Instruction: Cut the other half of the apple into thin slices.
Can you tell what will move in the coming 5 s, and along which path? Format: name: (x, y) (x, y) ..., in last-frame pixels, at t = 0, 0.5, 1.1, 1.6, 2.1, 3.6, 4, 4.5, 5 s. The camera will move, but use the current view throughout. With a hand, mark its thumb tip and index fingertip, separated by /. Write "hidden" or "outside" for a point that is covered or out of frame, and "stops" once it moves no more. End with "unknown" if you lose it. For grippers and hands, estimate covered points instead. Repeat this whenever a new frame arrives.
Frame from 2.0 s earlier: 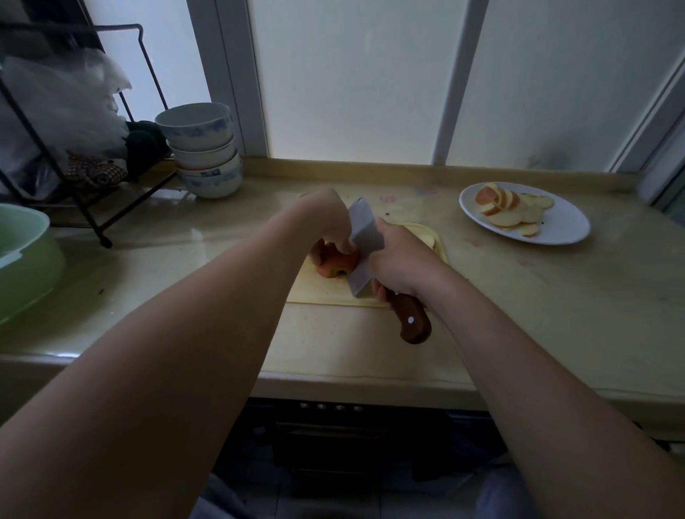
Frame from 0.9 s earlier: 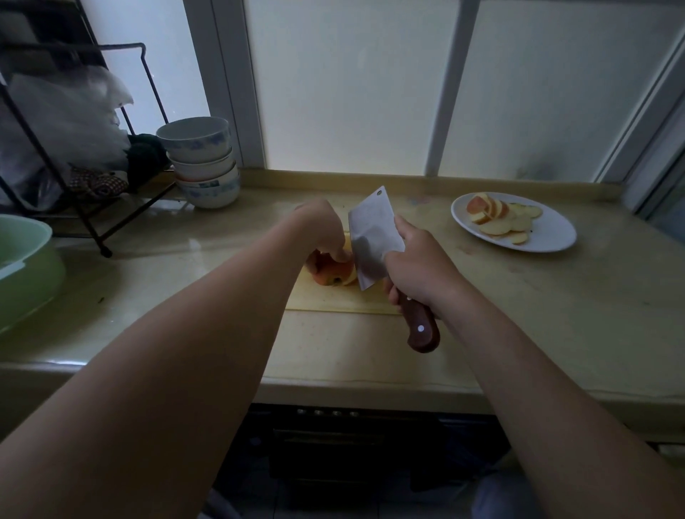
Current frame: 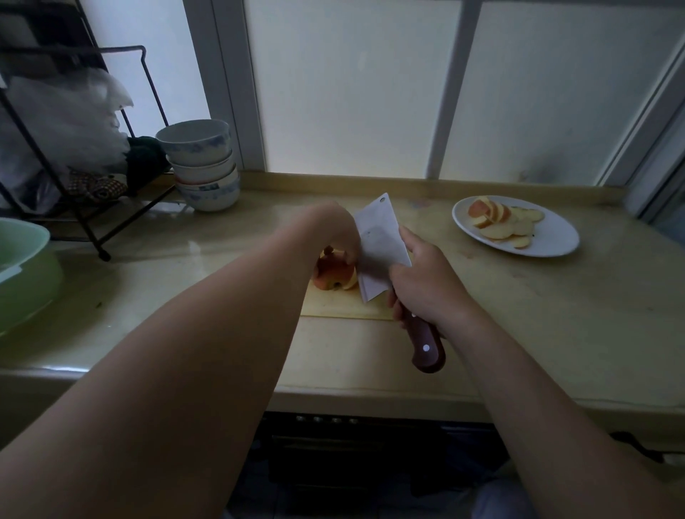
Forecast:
cleaver with brown wooden handle: (382, 255) (382, 256) (376, 256) (363, 261) (374, 246) (364, 260) (351, 250) (357, 275) (369, 240)
right hand: (404, 272)/(390, 224) (400, 270)/(397, 218) (391, 271)/(390, 214) (375, 278)/(364, 237) (396, 262)/(394, 205) (384, 278)/(380, 214) (363, 266)/(353, 224) (373, 287)/(362, 244) (396, 263)/(392, 197)

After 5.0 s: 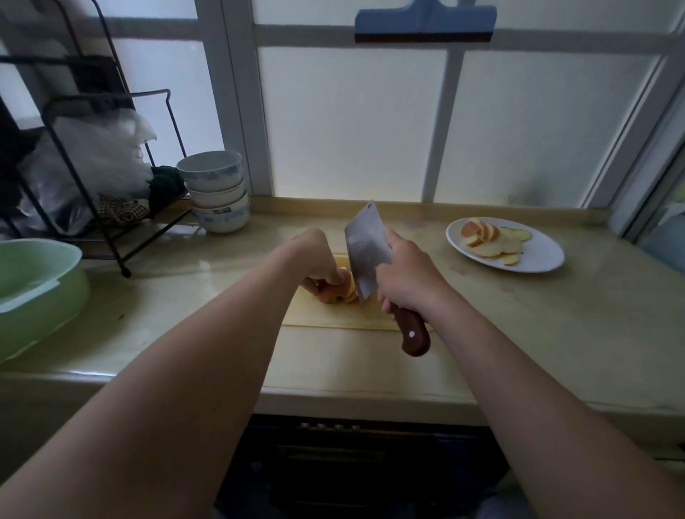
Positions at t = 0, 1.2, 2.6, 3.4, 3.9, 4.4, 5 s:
cleaver with brown wooden handle: (368, 256) (368, 263) (369, 273) (350, 269) (355, 285) (370, 259) (368, 264)
left hand: (346, 280)/(326, 273) (339, 289)/(328, 277) (338, 289)/(327, 282) (337, 287)/(328, 281) (335, 288)/(340, 276) (332, 290)/(335, 267) (331, 289)/(335, 267)
right hand: (392, 276)/(388, 218) (390, 283)/(385, 230) (392, 290)/(385, 234) (371, 286)/(359, 234) (381, 301)/(364, 246) (394, 279)/(388, 224) (392, 285)/(386, 228)

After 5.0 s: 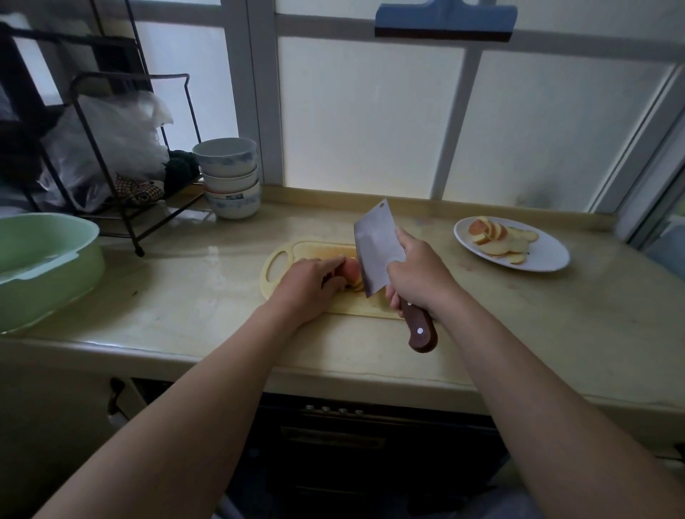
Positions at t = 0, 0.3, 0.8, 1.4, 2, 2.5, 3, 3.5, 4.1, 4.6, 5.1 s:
cleaver with brown wooden handle: (379, 254) (384, 266) (371, 262) (356, 260) (368, 263) (373, 247) (376, 259) (367, 265) (368, 251) (374, 247) (374, 254)
left hand: (340, 277)/(345, 257) (338, 278)/(347, 264) (340, 277)/(347, 270) (340, 276)/(345, 254) (343, 276)/(348, 256) (340, 276)/(344, 253) stops
right hand: (402, 274)/(398, 219) (407, 284)/(400, 232) (394, 279)/(385, 227) (377, 273)/(368, 229) (392, 276)/(376, 237) (394, 264)/(390, 212) (400, 277)/(393, 220) (387, 285)/(380, 230) (390, 270)/(383, 219) (395, 264)/(393, 211) (396, 270)/(391, 218)

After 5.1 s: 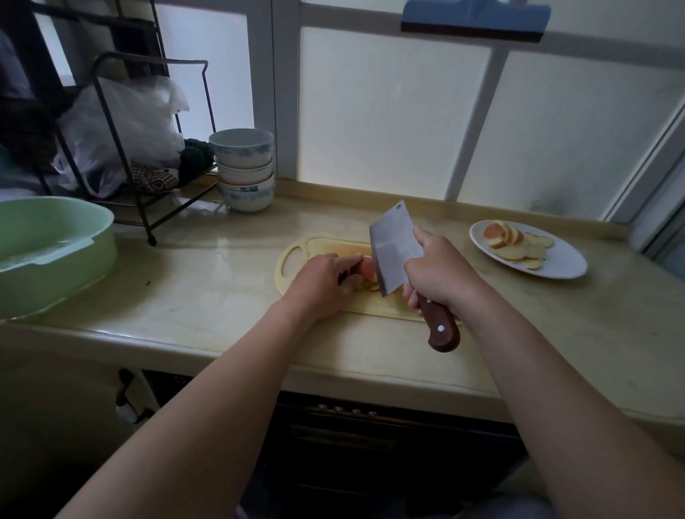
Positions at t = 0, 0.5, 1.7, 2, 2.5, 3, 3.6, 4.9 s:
cleaver with brown wooden handle: (395, 254) (398, 263) (392, 253) (392, 248) (395, 261) (397, 271) (373, 270) (395, 262)
right hand: (419, 271)/(413, 218) (426, 276)/(408, 225) (417, 273)/(410, 219) (415, 266)/(411, 212) (420, 282)/(415, 223) (427, 285)/(414, 229) (392, 281)/(383, 243) (421, 280)/(412, 221)

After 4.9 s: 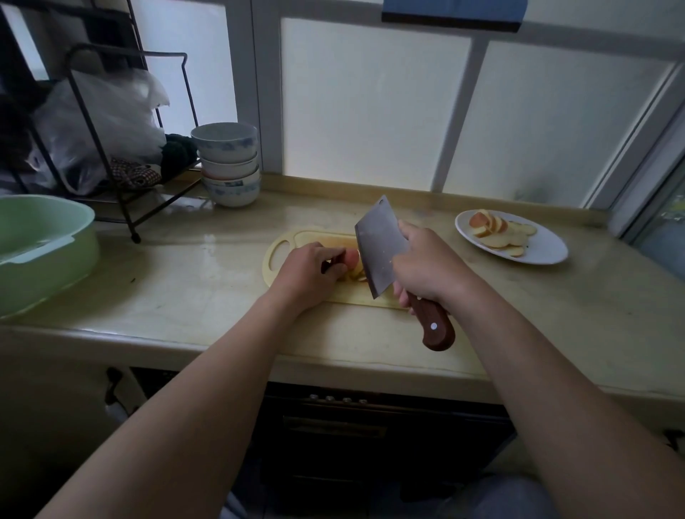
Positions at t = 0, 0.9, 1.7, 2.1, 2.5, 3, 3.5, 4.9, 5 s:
cleaver with brown wooden handle: (381, 251) (379, 257) (362, 266) (375, 243) (373, 244) (373, 247) (378, 265) (374, 245) (374, 246)
left hand: (342, 263)/(347, 255) (342, 263)/(347, 253) (341, 260)/(344, 242) (340, 263)/(344, 249) stops
right hand: (406, 268)/(397, 211) (407, 272)/(395, 212) (381, 277)/(368, 232) (399, 259)/(392, 205) (397, 263)/(389, 207) (396, 262)/(390, 210) (408, 283)/(393, 222) (400, 260)/(395, 204) (399, 262)/(392, 206)

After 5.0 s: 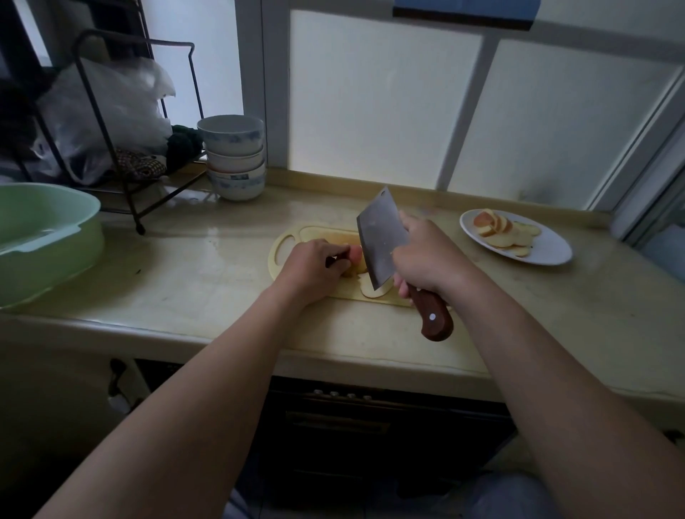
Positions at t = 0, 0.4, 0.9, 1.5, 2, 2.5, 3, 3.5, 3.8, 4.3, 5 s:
cleaver with brown wooden handle: (382, 243) (381, 248) (383, 260) (364, 259) (365, 263) (377, 242) (379, 248) (372, 268) (366, 261) (375, 242) (375, 243)
right hand: (408, 259)/(401, 203) (406, 261)/(399, 205) (412, 274)/(393, 230) (383, 265)/(369, 242) (388, 273)/(373, 237) (402, 256)/(397, 201) (405, 263)/(397, 208) (397, 277)/(377, 242) (387, 272)/(378, 225) (399, 256)/(394, 204) (399, 259)/(392, 205)

